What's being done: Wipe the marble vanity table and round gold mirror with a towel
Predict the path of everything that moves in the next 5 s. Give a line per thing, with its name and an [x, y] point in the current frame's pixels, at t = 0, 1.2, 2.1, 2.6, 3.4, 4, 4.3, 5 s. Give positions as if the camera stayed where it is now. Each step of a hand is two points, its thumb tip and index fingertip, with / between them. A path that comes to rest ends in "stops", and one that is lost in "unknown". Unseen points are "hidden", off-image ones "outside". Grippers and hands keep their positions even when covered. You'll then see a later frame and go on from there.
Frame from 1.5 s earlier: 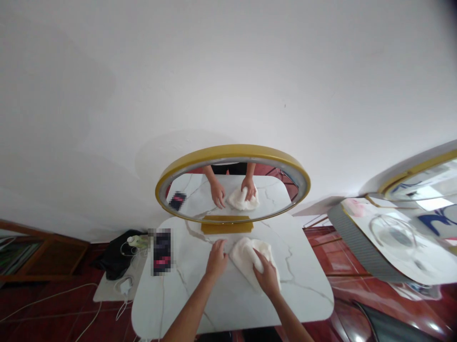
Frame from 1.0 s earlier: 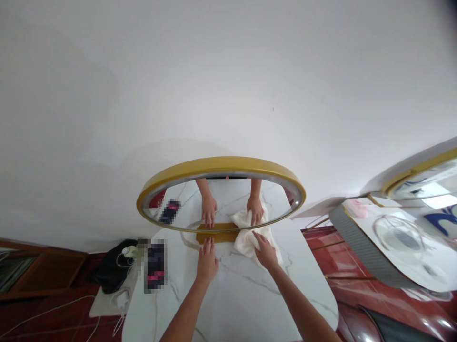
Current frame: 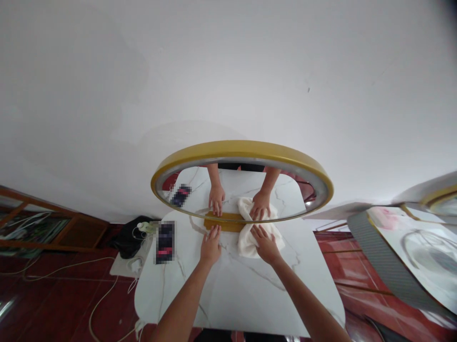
white towel: [260, 241] [239, 242] [255, 243] stops
right hand: [262, 246]/[251, 228] [236, 246]/[232, 229] [256, 244]/[251, 229] [248, 239]/[254, 226] [249, 238]/[252, 226] [250, 237]/[251, 226] [249, 239]/[251, 227] [248, 241]/[249, 229]

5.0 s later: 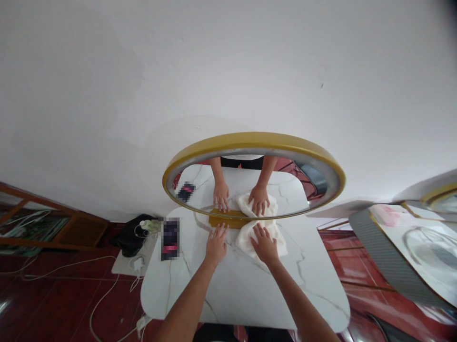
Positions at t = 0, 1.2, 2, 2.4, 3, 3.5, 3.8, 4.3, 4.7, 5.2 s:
white towel: [261, 240] [242, 239] [253, 242] [236, 245] [220, 246] [209, 240] [211, 241] [209, 238] [211, 243] [213, 240]
left hand: [221, 244]/[228, 226] [211, 241]/[216, 225] [208, 242]/[215, 225] [211, 239]/[216, 224] [222, 238]/[221, 223] [208, 231]/[219, 218] [211, 234]/[221, 222] [210, 229]/[221, 216] [211, 237]/[220, 224] [214, 231]/[222, 219]
right hand: [253, 238]/[253, 226] [233, 239]/[233, 227] [247, 238]/[247, 227] [229, 238]/[230, 226] [226, 242]/[224, 230] [243, 245]/[240, 225] [245, 246]/[240, 225] stops

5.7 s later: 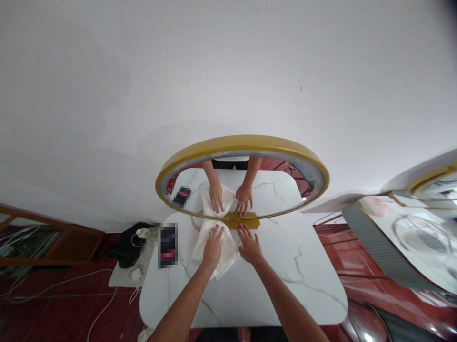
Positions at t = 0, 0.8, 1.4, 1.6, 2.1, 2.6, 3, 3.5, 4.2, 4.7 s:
white towel: [216, 248] [223, 251] [213, 246] [215, 246] [225, 251] [217, 248] [222, 252] [207, 242] [208, 245] [220, 252]
left hand: [216, 241]/[224, 227] [225, 244]/[233, 232] [212, 238]/[217, 224] [213, 239]/[217, 224] [225, 244]/[231, 228] [214, 240]/[216, 225] [220, 247]/[227, 231] [208, 233]/[218, 221] [208, 236]/[217, 223] [222, 246]/[230, 234]

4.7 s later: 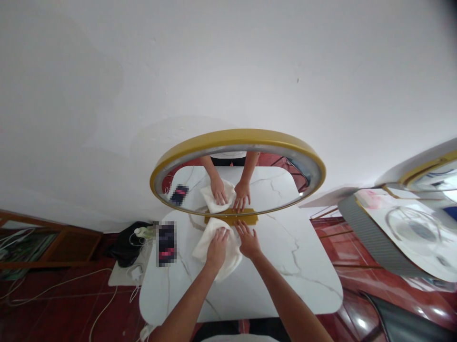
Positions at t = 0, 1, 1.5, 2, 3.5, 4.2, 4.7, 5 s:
white towel: [218, 248] [224, 245] [221, 245] [235, 244] [242, 242] [260, 237] stops
left hand: [221, 243]/[229, 231] [226, 239]/[231, 222] [224, 235]/[222, 220] [228, 229]/[232, 222] [217, 238]/[219, 222] stops
right hand: [247, 245]/[235, 223] [247, 243]/[235, 223] [243, 244]/[235, 223] [233, 236]/[235, 218] [226, 245]/[228, 224] [250, 234]/[248, 219] [254, 231]/[249, 217] [254, 235]/[249, 220]

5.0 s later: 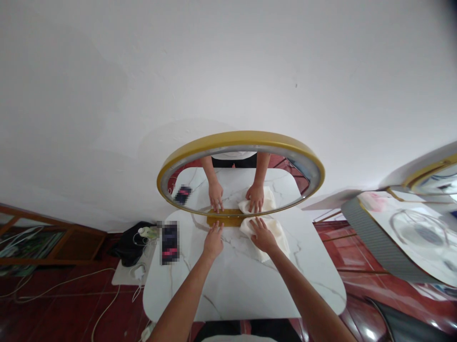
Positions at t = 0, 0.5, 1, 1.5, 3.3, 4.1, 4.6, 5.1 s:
white towel: [265, 238] [265, 240] [264, 239] [270, 246] [231, 249] [238, 242] [221, 250] [215, 249]
left hand: [217, 240]/[223, 224] [218, 240]/[222, 224] [217, 240]/[222, 224] [235, 240]/[242, 225] [219, 232]/[222, 221] [213, 236]/[221, 221] [214, 225]/[218, 219] [222, 240]/[221, 224]
right hand: [256, 236]/[251, 221] [255, 238]/[250, 222] [255, 236]/[252, 221] [263, 238]/[263, 225] [231, 234]/[230, 232] [244, 229]/[241, 229] [222, 233]/[220, 232] [226, 232]/[226, 229]

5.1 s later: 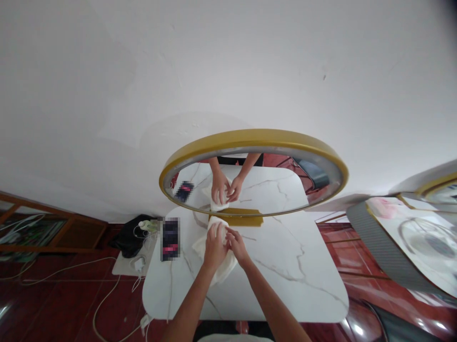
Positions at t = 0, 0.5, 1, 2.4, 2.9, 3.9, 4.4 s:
white towel: [216, 249] [215, 245] [226, 248] [247, 256] [259, 248] [275, 172] [329, 182]
left hand: [224, 240]/[223, 224] [214, 226]/[208, 216] [215, 228]/[213, 224] [238, 242]/[233, 237] [232, 233]/[230, 220] [207, 175]/[206, 142] [206, 178]/[207, 140]
right hand: [229, 232]/[228, 228] [244, 240]/[243, 226] [249, 245]/[247, 225] [243, 269]/[238, 242] [264, 248]/[269, 231] [248, 177]/[238, 146] [314, 169]/[355, 135]

